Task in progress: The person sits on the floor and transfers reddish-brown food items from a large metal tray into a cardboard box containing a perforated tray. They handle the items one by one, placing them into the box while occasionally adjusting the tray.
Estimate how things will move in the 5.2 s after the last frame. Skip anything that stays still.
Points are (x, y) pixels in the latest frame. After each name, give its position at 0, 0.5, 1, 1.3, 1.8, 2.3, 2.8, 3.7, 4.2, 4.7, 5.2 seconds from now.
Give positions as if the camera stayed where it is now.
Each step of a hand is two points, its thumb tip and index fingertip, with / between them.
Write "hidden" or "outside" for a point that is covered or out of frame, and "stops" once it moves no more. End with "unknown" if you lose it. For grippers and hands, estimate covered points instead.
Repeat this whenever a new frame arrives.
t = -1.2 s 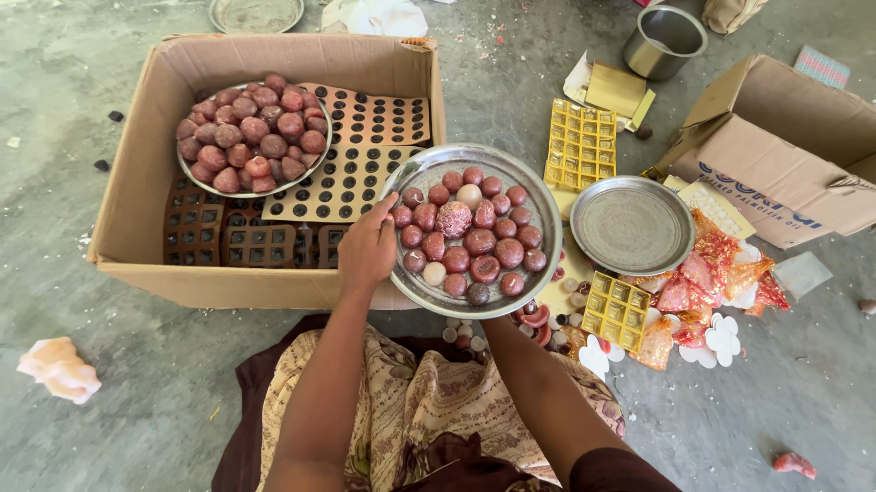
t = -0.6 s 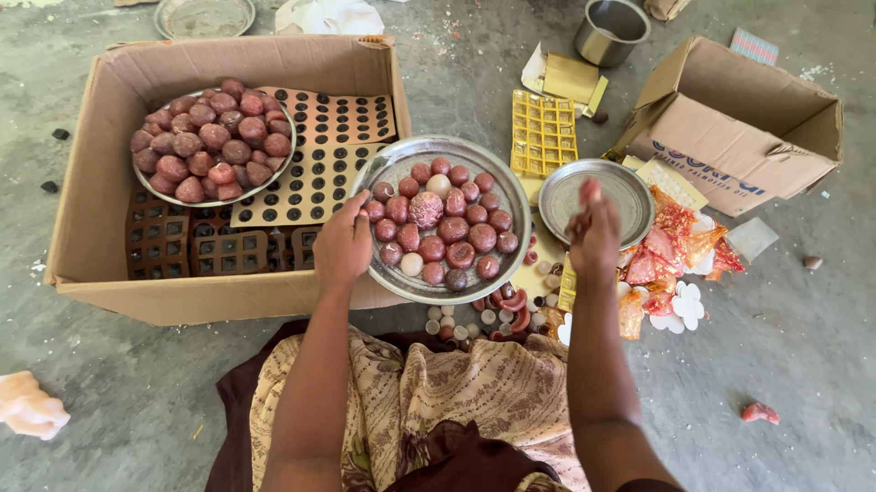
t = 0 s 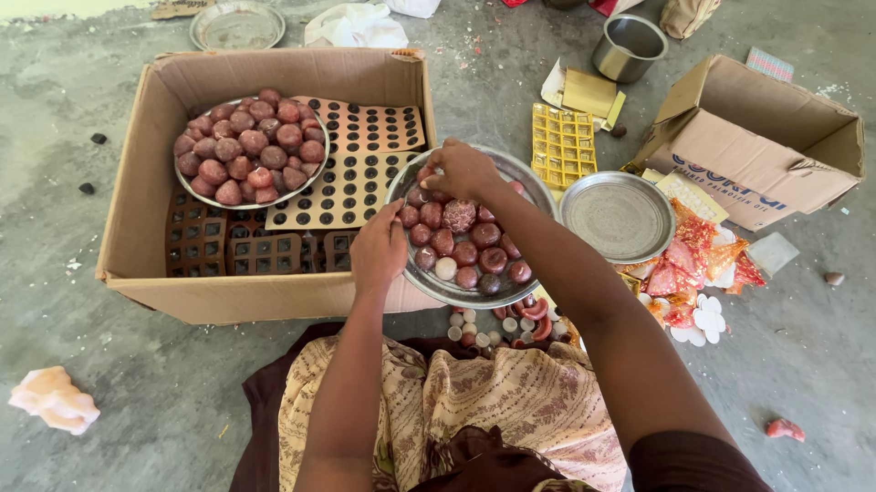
reddish-brown ball: hidden hidden hidden hidden hidden hidden hidden hidden (595, 215) (484, 135) (451, 155)
right hand: (425, 186)/(426, 177) (416, 174)/(406, 158) (483, 119)/(489, 121) (451, 153)/(439, 151) (436, 169)/(433, 160) (471, 144)/(463, 133) (525, 246)/(531, 243) (527, 268)/(525, 255) (591, 214)/(585, 213) (481, 144)/(482, 128) (452, 167)/(445, 150)

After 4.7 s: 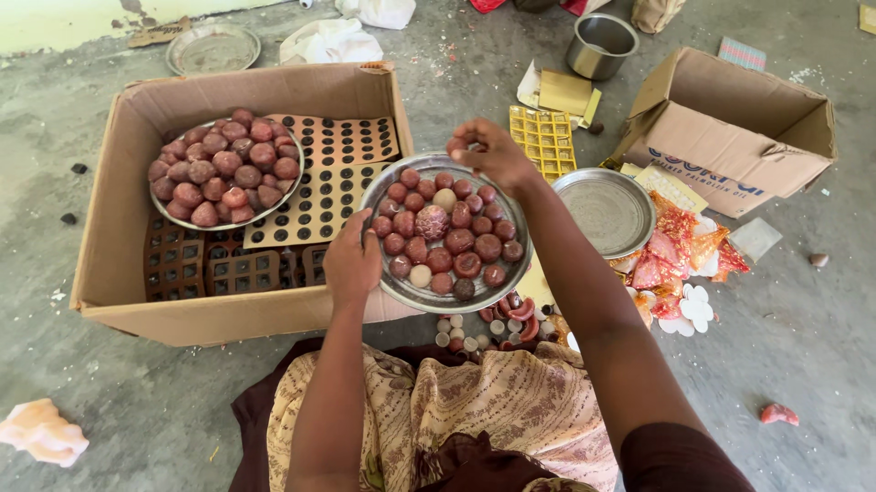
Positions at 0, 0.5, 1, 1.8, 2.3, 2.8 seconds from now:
reddish-brown ball: (456, 146) (427, 166) stops
right hand: (458, 154)/(459, 137) (432, 177)/(425, 161) (446, 164)/(452, 155) (473, 172)/(460, 172) (512, 152)/(507, 141) (512, 273)/(521, 260)

